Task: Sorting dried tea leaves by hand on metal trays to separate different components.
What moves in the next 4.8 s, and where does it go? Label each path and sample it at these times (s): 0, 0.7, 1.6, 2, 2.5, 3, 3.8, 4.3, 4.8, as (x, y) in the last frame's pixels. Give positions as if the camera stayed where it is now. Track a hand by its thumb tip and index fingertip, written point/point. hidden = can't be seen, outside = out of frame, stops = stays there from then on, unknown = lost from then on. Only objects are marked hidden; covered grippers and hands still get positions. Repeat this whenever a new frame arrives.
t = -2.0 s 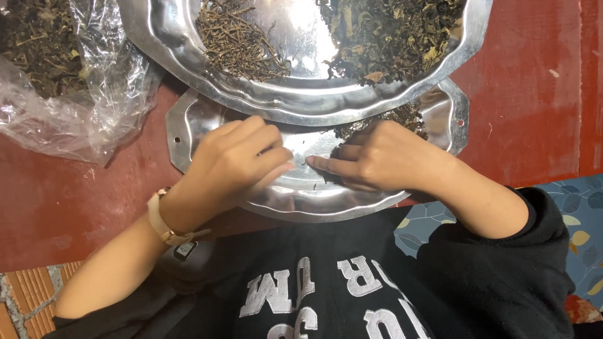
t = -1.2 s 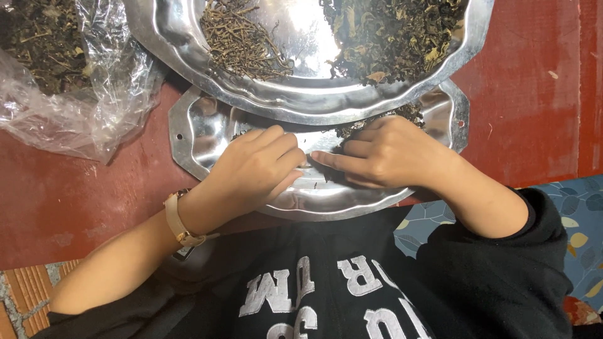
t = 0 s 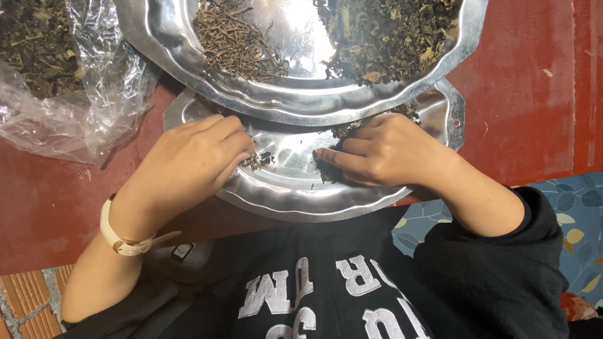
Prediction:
small clump of dark tea leaf bits: hidden hidden (302, 153) (302, 153) (302, 153) (302, 153) (305, 154) (284, 159) (275, 157)
left hand: (245, 153)/(245, 146) (255, 164)/(251, 168) (277, 173)/(278, 172) (264, 175)/(247, 184) (291, 173)/(287, 167) (294, 164)/(283, 159) (280, 163)/(301, 152) (267, 155)/(268, 153) (295, 193)/(276, 164)
right hand: (341, 161)/(325, 148) (349, 182)/(349, 172) (337, 155)/(327, 147) (337, 155)/(328, 148) (339, 158)/(329, 148) (335, 158)/(332, 150) (336, 160)/(324, 149) (334, 156)/(319, 145) (334, 162)/(322, 147)

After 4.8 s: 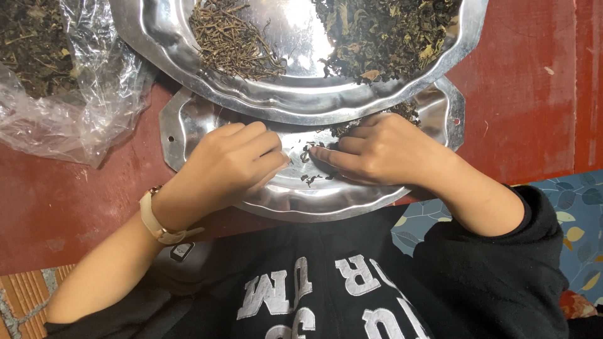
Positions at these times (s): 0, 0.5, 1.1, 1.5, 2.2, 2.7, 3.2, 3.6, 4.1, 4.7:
small clump of dark tea leaf bits: (272, 155) (259, 150) stops
left hand: (293, 192)/(275, 163) (245, 148)/(246, 148) (264, 156)/(259, 158) (251, 152)/(259, 151) (253, 157)/(251, 155) (257, 150)/(255, 149) (266, 178)/(267, 176) (266, 165)/(237, 171) (248, 142)/(216, 157) (224, 105)/(227, 113)

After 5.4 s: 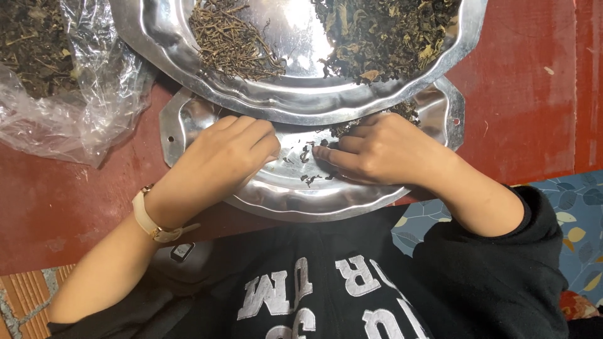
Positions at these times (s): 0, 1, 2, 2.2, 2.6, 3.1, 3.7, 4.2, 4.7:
left hand: (268, 156)/(271, 150) (281, 167)/(279, 165) (212, 82)/(218, 70) (220, 93)/(234, 85) (281, 167)/(290, 162) (285, 168)/(287, 169) (298, 181)/(289, 139) (287, 166)/(287, 165) (294, 176)/(296, 158)
right hand: (339, 156)/(327, 146) (336, 168)/(314, 151) (337, 151)/(324, 144) (336, 152)/(322, 143) (339, 163)/(322, 155) (322, 166)/(326, 162) (325, 146)/(318, 148) (320, 147)/(313, 149) (309, 174)/(314, 165)

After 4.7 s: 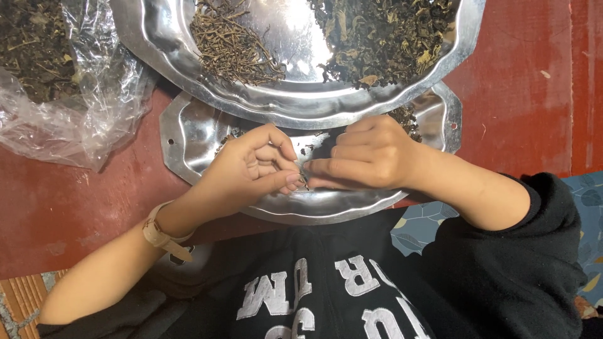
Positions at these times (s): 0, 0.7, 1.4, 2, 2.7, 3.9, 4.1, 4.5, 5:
left hand: (294, 178)/(296, 161) (293, 178)/(284, 172) (296, 177)/(301, 167) (296, 178)/(298, 176) (266, 164)/(272, 161) (304, 173)/(309, 180) (302, 171)/(307, 177) (284, 156)/(282, 161) (240, 154)/(250, 148)
right hand: (309, 176)/(313, 167) (312, 171)/(312, 169) (313, 161)/(318, 163) (305, 169)/(314, 169) (317, 158)/(324, 162) (309, 174)/(316, 174) (309, 173)/(317, 172) (312, 167)/(320, 162) (319, 157)/(324, 157)

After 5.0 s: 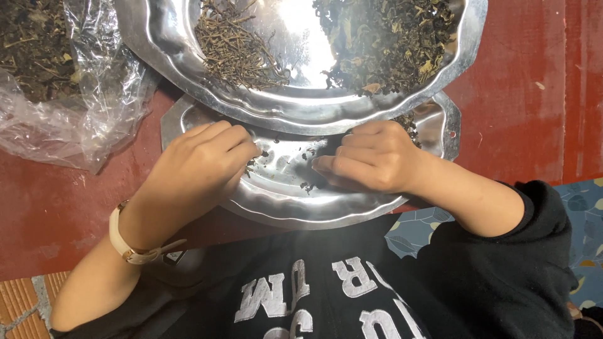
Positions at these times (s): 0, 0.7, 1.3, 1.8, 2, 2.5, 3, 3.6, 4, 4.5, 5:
left hand: (243, 157)/(253, 151) (256, 165)/(267, 158) (288, 191)/(300, 169) (295, 198)/(299, 183) (290, 196)/(294, 182) (286, 185)/(291, 177) (300, 180)/(307, 169) (299, 173)/(304, 182) (288, 157)/(289, 169) (227, 92)/(228, 87) (300, 207)/(316, 171)
right hand: (321, 161)/(327, 161) (309, 135)/(306, 130) (330, 159)/(316, 146) (324, 157)/(314, 150) (320, 157)/(320, 155) (324, 147)/(328, 145) (326, 174)/(320, 169) (318, 175)/(316, 172) (322, 156)/(320, 158) (324, 163)/(324, 162) (339, 154)/(339, 152)

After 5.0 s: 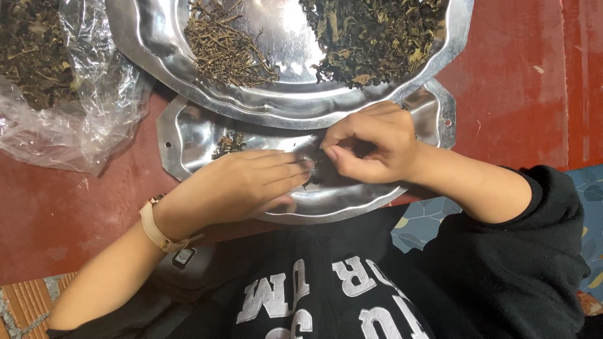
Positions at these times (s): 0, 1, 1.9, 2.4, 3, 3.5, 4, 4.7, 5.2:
left hand: (294, 205)/(308, 168) (295, 220)/(279, 180) (248, 170)/(243, 168) (240, 168)/(242, 164) (233, 167)/(252, 157) (193, 106)/(204, 93) (195, 94)/(202, 79) (263, 170)/(281, 162) (261, 169)/(288, 152)
right hand: (330, 150)/(330, 149) (318, 150)/(321, 152) (318, 158)/(320, 158) (316, 159)/(316, 160) (314, 162)/(315, 162) (313, 164)/(315, 162) (329, 165)/(315, 157) (334, 170)/(334, 159) (326, 170)/(308, 153)

